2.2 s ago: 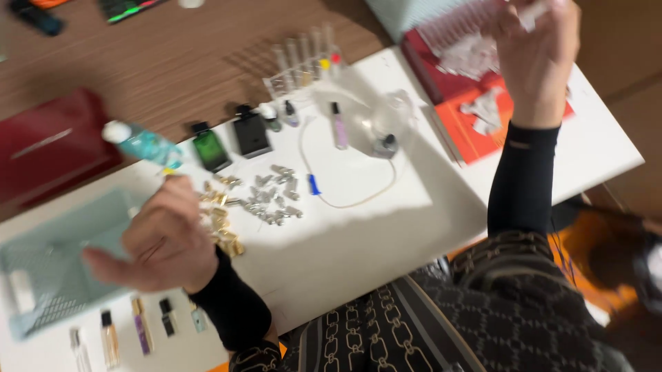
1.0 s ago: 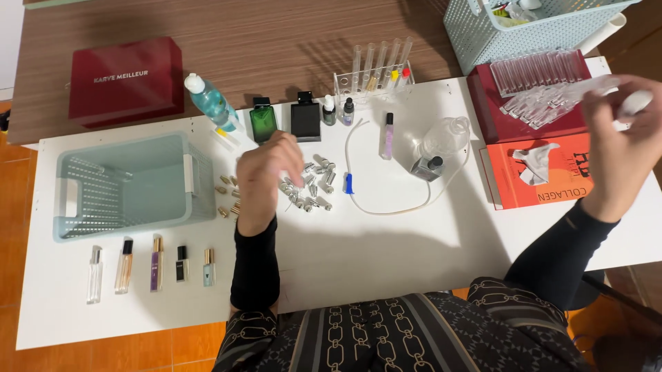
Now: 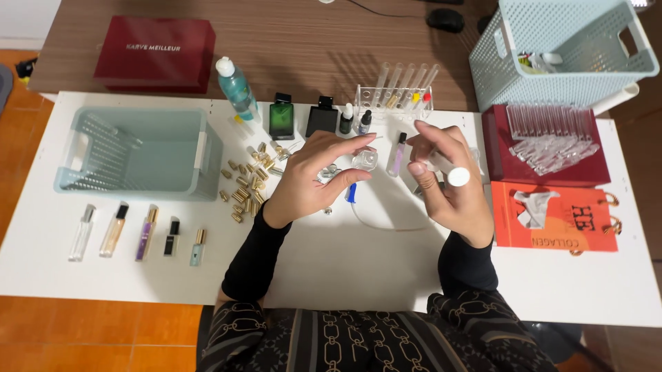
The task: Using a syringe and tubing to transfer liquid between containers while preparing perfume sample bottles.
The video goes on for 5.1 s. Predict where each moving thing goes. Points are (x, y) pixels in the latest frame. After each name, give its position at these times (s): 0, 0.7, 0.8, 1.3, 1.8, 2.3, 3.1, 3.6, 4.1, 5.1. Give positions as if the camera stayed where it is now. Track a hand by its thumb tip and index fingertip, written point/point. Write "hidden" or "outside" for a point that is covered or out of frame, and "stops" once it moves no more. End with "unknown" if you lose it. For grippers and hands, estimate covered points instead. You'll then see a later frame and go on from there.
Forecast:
clear plastic syringe: (447, 168) (501, 131) (507, 135) (485, 136) (472, 135) (470, 140) (469, 130) (464, 122) (453, 125) (437, 139)
small clear glass sample bottle: (364, 159) (373, 161) (376, 160) (384, 166) (386, 167) (384, 172) (391, 170) (391, 166) (390, 169) (386, 169)
left hand: (368, 178)/(369, 135) (377, 181)/(380, 140) (379, 178)/(385, 142) (389, 181)/(392, 155) (391, 182)/(391, 159) (389, 185)/(390, 162) (393, 185)/(397, 160) (394, 182)/(396, 153) (393, 183)/(392, 158) (390, 184)/(390, 160)
right hand: (409, 163)/(419, 125) (471, 139)/(571, 100) (476, 142)/(611, 116) (466, 135)/(572, 106) (457, 134)/(552, 95) (458, 137)/(548, 98) (459, 125)/(549, 89) (451, 121)/(537, 86) (443, 120)/(521, 83) (440, 134)/(478, 125)

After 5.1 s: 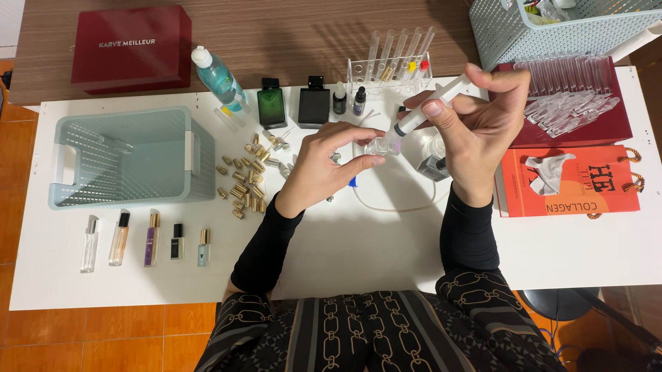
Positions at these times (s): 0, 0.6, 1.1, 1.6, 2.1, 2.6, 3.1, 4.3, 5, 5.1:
clear plastic syringe: (429, 107) (420, 114) (416, 113) (411, 114) (408, 116) (408, 115) (407, 115) (533, 108) (529, 111) (527, 111)
left hand: (381, 162)/(379, 137) (382, 162)/(378, 137) (382, 160)/(375, 135) (382, 158)/(375, 134) (382, 159)/(374, 135) (382, 158)/(373, 134) (384, 161)/(375, 137) (386, 172)/(387, 160) (357, 146)/(353, 134) (354, 148)/(356, 130)
right hand: (432, 101)/(474, 86) (431, 102)/(463, 96) (425, 104)/(453, 98) (417, 112)/(430, 85) (413, 116)/(426, 84) (411, 116)/(425, 88) (409, 115)/(420, 84) (543, 108)/(594, 79) (540, 108)/(589, 81) (538, 109)/(583, 85)

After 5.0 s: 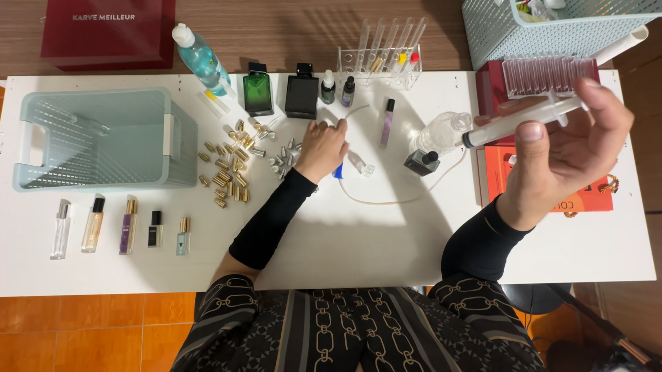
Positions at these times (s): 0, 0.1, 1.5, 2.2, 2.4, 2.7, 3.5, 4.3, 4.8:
clear plastic syringe: (517, 121) (515, 121) (444, 133) (421, 132) (416, 139) (400, 145) (471, 139) (527, 132) (495, 128)
clear tubing with blue clamp: (338, 172) (336, 174) hidden (347, 236) hidden hidden hidden hidden hidden
left hand: (344, 144)/(341, 131) (341, 146)/(344, 127) (356, 133)/(370, 119) (352, 130)/(357, 120) (352, 133)/(355, 122) (351, 137)/(354, 127) (347, 136)/(354, 135) (360, 141)/(377, 136) (348, 157)/(346, 128)
right hand: (528, 119)/(579, 94) (527, 119)/(573, 98) (452, 140)/(475, 123) (429, 139)/(424, 120) (403, 151)/(410, 124) (393, 156)/(397, 132) (450, 145)/(462, 129) (527, 140)/(525, 122) (494, 131)/(496, 119)

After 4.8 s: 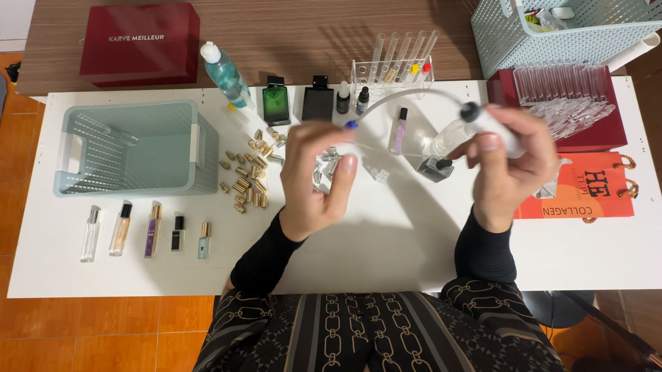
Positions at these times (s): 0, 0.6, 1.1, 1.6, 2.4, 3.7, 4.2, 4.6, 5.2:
clear plastic syringe: (491, 128) (367, 136) (355, 146) (357, 164) (362, 160) (391, 145) (557, 126) (482, 126) (512, 138)
clear tubing with blue clamp: (351, 125) (297, 139) (299, 117) (299, 118) (305, 113) (301, 124) (367, 183) (370, 213) (365, 206)
left hand: (353, 156)/(351, 128) (340, 129)/(370, 129) (327, 129)/(359, 142) (312, 126)/(341, 143) (315, 117)/(345, 135) (336, 131)/(373, 115) (376, 155)/(386, 131) (393, 155)/(393, 149) (400, 163)/(403, 155)
right hand: (490, 130)/(492, 120) (390, 152)/(402, 135) (371, 175)/(376, 175) (375, 196)/(383, 198) (382, 210)/(390, 214) (391, 161)/(392, 137) (594, 139)/(574, 129) (497, 128)/(482, 114) (637, 153)/(514, 171)

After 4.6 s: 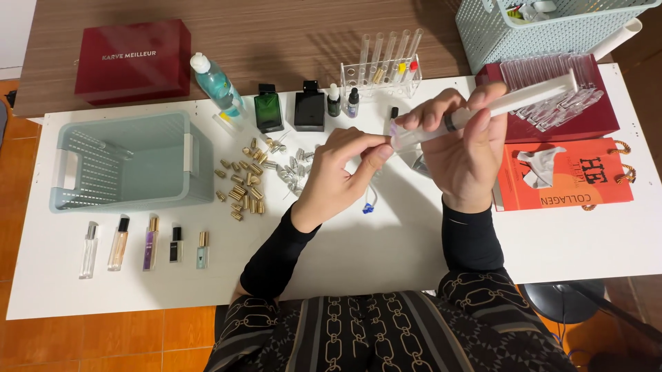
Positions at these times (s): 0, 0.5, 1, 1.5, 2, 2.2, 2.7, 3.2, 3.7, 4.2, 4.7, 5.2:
clear plastic syringe: (471, 114) (502, 124) (480, 120) (473, 116) (472, 116) (473, 117) (472, 120) (467, 126) (488, 139) (374, 153) (368, 163) (371, 158)
clear tubing with blue clamp: (368, 208) (363, 201) (354, 201) (361, 202) (355, 202) (356, 201) (355, 201) (356, 203) (345, 220) (339, 164) (338, 149) (337, 136)
left hand: (387, 150)/(387, 143) (394, 156)/(396, 149) (387, 153)/(387, 147) (389, 149)/(389, 144) (389, 153)/(387, 144) (387, 151)/(386, 144) (390, 153)/(388, 146) (385, 156)/(391, 156) (364, 159)/(374, 168) (193, 101)/(219, 103) (282, 120)/(277, 96) (329, 137)/(323, 93)
right hand: (485, 114)/(470, 102) (626, 129)/(506, 156) (586, 103)/(499, 137) (565, 88)/(496, 130) (548, 87)/(494, 133) (554, 88)/(492, 136) (558, 91)/(491, 138) (554, 94)/(486, 149) (591, 108)/(514, 151) (347, 182)/(347, 140) (365, 172)/(341, 148) (378, 161)/(346, 134)

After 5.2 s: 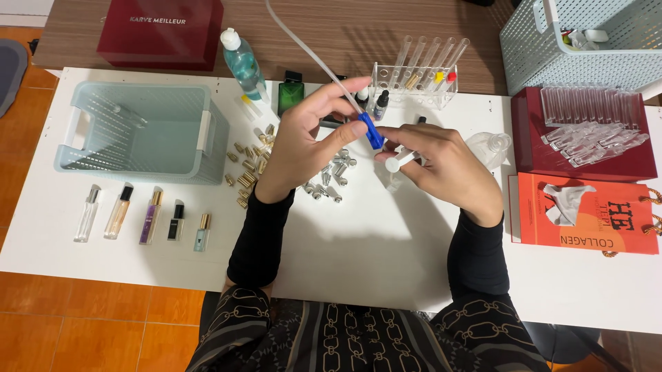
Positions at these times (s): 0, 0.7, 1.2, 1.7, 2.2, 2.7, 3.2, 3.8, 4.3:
clear plastic syringe: (401, 159) (402, 169) (419, 158) (421, 150) (511, 147) (605, 132) outside (648, 102) (636, 95)
small clear glass sample bottle: (392, 183) (392, 183) (392, 183) (392, 183) (392, 183) (392, 183) (392, 183) (392, 183) (388, 147)
clear tubing with blue clamp: (371, 131) (381, 118) (392, 134) (400, 144) (422, 161) (423, 168) (391, 151) (380, 144) (378, 178)
left hand: (365, 131)/(367, 84) (344, 110)/(353, 98) (359, 127)/(363, 117) (383, 147)/(385, 141) (393, 156)/(397, 145) (397, 157)/(399, 151) (373, 149)/(382, 149) (365, 145)/(372, 127) (382, 167)/(383, 141)
right hand: (407, 163)/(379, 130) (402, 170)/(378, 140) (384, 160)/(382, 137) (385, 154)/(396, 145) (466, 140)/(472, 137) (563, 122)/(562, 130) (628, 114)/(607, 117) (531, 227)/(508, 222) (574, 281)/(533, 272)

